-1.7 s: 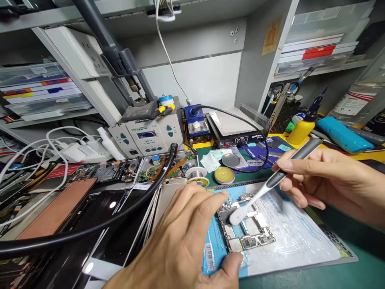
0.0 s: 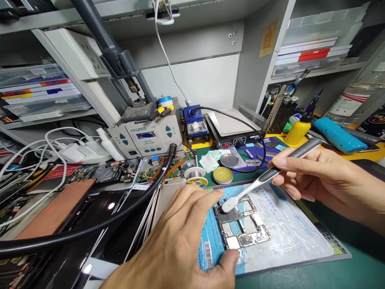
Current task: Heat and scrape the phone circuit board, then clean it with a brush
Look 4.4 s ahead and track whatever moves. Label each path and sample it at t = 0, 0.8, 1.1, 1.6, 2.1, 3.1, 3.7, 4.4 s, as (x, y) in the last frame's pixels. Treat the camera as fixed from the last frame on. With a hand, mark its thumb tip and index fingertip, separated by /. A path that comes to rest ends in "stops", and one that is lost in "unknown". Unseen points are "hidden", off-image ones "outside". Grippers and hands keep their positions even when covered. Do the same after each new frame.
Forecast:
white and grey toothbrush: (269, 174) (271, 173) (272, 173) (275, 180) (268, 177) (274, 173) (266, 182) (267, 181)

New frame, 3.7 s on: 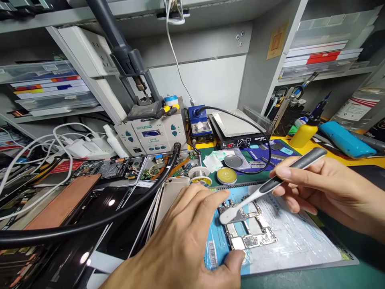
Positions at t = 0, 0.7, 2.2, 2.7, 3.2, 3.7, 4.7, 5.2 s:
white and grey toothbrush: (273, 184) (274, 183) (292, 164) (297, 166) (300, 164) (293, 162) (298, 157) (313, 174)
left hand: (224, 239)/(232, 194) (223, 240)/(230, 196) (226, 238)/(235, 193) (224, 241)/(237, 196) (227, 236)/(240, 195) (227, 240)/(237, 196) (225, 241)/(231, 194) (217, 229)/(235, 211)
right hand: (278, 170)/(281, 193) (280, 168)/(289, 193) (292, 142)/(312, 169) (287, 140)/(301, 168) (290, 142)/(312, 167) (296, 146)/(300, 162) (302, 141)/(309, 158) (306, 188)/(289, 169)

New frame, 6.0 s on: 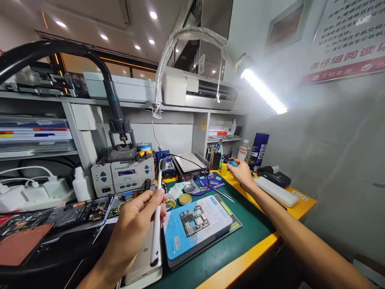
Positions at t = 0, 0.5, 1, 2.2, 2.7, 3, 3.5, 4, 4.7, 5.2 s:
white and grey toothbrush: (158, 213) (163, 204) (161, 199) (166, 199) (166, 199) (166, 200) (166, 200) (167, 199) (167, 199) (174, 198)
yellow squeeze bottle: (224, 168) (223, 167) (214, 185) (207, 196) (208, 196) (208, 195) (204, 197) (205, 197) (232, 167) (230, 170)
left hand: (159, 197)/(171, 204) (167, 203)/(172, 209) (159, 201)/(164, 203) (161, 205)/(167, 202) (161, 205)/(166, 204) (160, 206)/(167, 202) (160, 206)/(166, 203) (161, 205)/(166, 204) (164, 206)/(171, 200) (171, 208)/(175, 209)
right hand: (227, 161)/(228, 157) (221, 162)/(222, 160) (213, 190)/(208, 182) (214, 195)/(200, 192) (214, 195)/(200, 192) (215, 197)/(201, 191) (213, 197)/(198, 193) (213, 198)/(198, 194) (226, 167)/(229, 167) (226, 166)/(227, 164)

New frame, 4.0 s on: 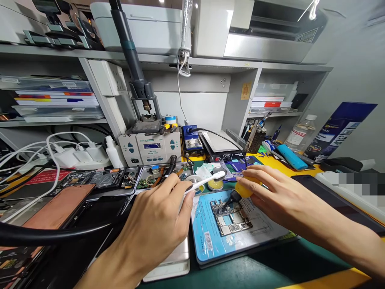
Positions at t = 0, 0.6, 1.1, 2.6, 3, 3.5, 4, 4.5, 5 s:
white and grey toothbrush: (196, 185) (196, 186) (205, 186) (258, 172) (255, 179) stops
yellow squeeze bottle: (244, 188) (288, 153) (280, 157) (273, 157) stops
left hand: (189, 193)/(195, 191) (193, 195)/(201, 187) (202, 199)/(206, 199) (220, 234)/(217, 196) (219, 234)/(219, 195) (219, 231)/(218, 196) (219, 233)/(217, 197) (216, 227)/(215, 195) (218, 230)/(216, 195)
right hand: (257, 192)/(235, 183) (278, 153)/(280, 152) (273, 151)/(274, 148) (257, 161)/(263, 175) (252, 170)/(260, 186) (250, 171)/(255, 188) (251, 174)/(254, 190) (252, 173)/(257, 188) (253, 171)/(255, 184)

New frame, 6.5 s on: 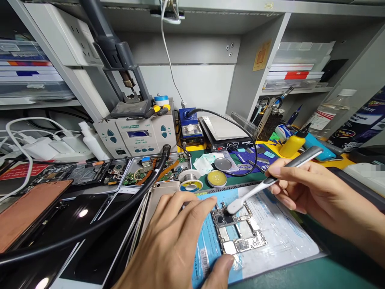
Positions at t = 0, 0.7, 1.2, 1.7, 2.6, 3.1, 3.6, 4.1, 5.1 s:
white and grey toothbrush: (273, 179) (269, 183) (266, 187) (269, 187) (267, 188) (270, 188) (273, 186) (269, 188) (269, 185)
right hand: (270, 169)/(271, 182) (267, 177)/(278, 200) (263, 182)/(276, 203) (262, 180)/(278, 202) (264, 181)/(277, 204) (266, 178)/(282, 203) (271, 176)/(281, 194) (265, 179)/(281, 203) (266, 178)/(285, 201)

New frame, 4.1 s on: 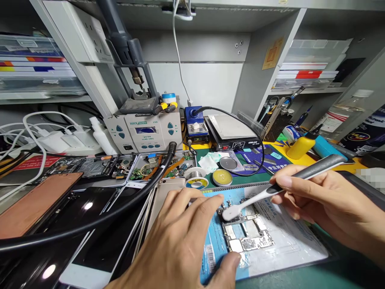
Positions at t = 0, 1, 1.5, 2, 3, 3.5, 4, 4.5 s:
white and grey toothbrush: (279, 188) (278, 186) (280, 185) (275, 185) (274, 185) (280, 175) (286, 175) (283, 181)
left hand: (223, 244)/(227, 202) (226, 244)/(227, 200) (223, 245)/(225, 199) (223, 243)/(225, 200) (218, 241)/(224, 197) (219, 241)/(225, 192) (216, 235)/(232, 186) (222, 233)/(216, 175)
right hand: (275, 179)/(290, 204) (276, 177)/(295, 202) (276, 175)/(288, 198) (274, 176)/(287, 203) (272, 181)/(280, 205) (284, 163)/(280, 174) (286, 169)/(285, 179) (287, 170)/(292, 192)

